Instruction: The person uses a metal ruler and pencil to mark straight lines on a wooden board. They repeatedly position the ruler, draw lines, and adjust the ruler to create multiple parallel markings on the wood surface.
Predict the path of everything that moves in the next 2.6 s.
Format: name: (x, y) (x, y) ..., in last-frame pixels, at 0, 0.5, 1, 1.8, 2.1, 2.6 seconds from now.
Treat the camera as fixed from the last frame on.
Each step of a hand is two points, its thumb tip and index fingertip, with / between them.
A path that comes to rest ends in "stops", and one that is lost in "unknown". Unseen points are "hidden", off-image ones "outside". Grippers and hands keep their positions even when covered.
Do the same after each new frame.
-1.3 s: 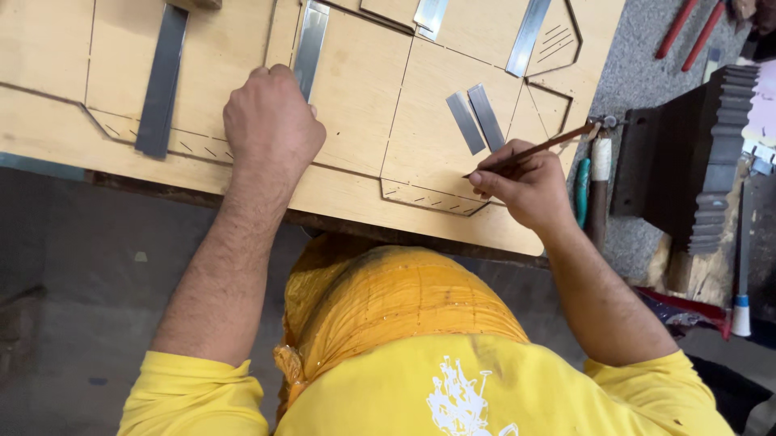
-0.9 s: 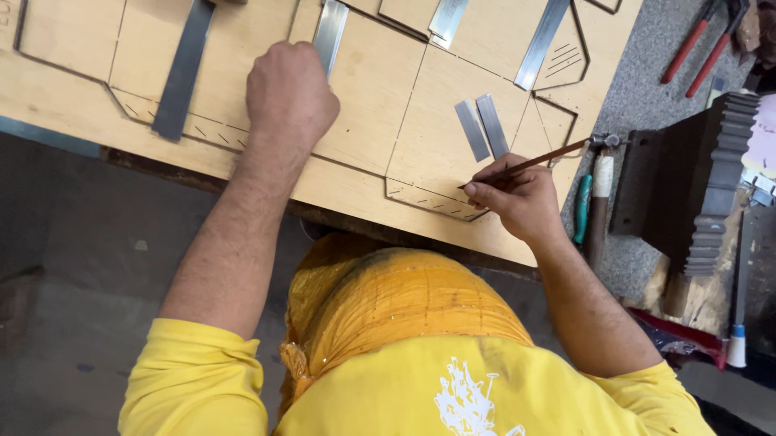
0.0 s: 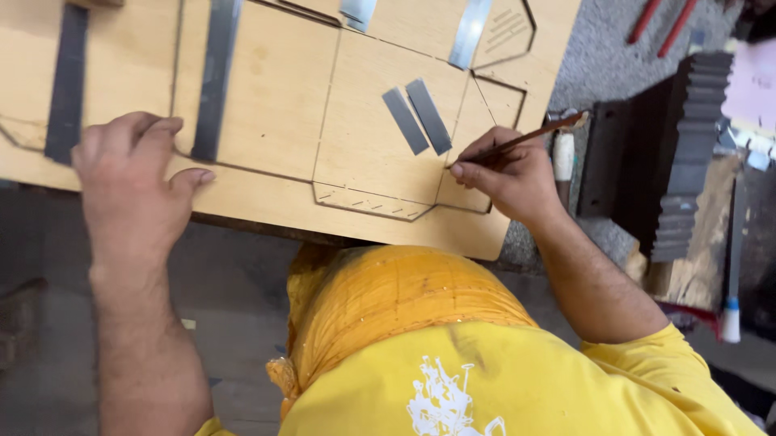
reddish-brown pencil: (517, 142) (575, 183) (563, 220) (566, 217) (563, 235) (563, 243)
short steel strip: (428, 116) (428, 116) (434, 128) (450, 107) (459, 98) (492, 112)
left hand: (207, 171)/(170, 127) (367, 212)/(375, 181) (419, 128)/(436, 107) (442, 101)/(438, 88) (445, 78)/(451, 75) (492, 81)/(512, 100)
right hand: (458, 166)/(468, 160) (508, 186)/(516, 180) (500, 221)/(506, 217) (508, 202)/(517, 200) (507, 215)/(514, 213) (508, 218)/(515, 219)

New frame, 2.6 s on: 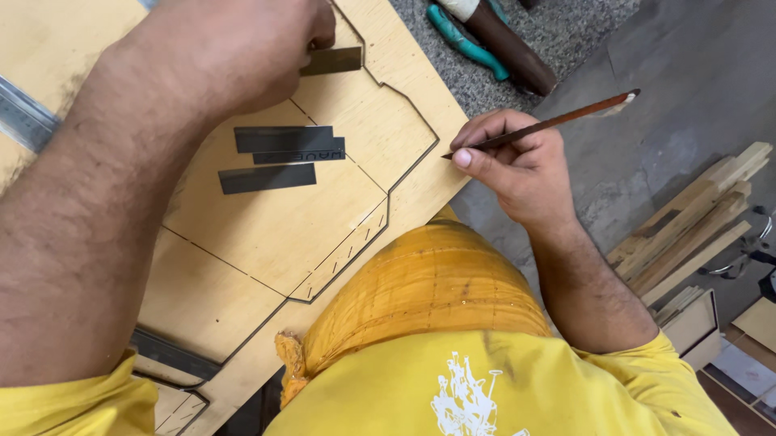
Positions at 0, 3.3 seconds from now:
reddish-brown pencil: (542, 125) (499, 79)
left hand: (284, 52)/(327, 31) (292, 57)/(313, 49)
right hand: (461, 158)/(469, 148) (404, 101)/(418, 97)

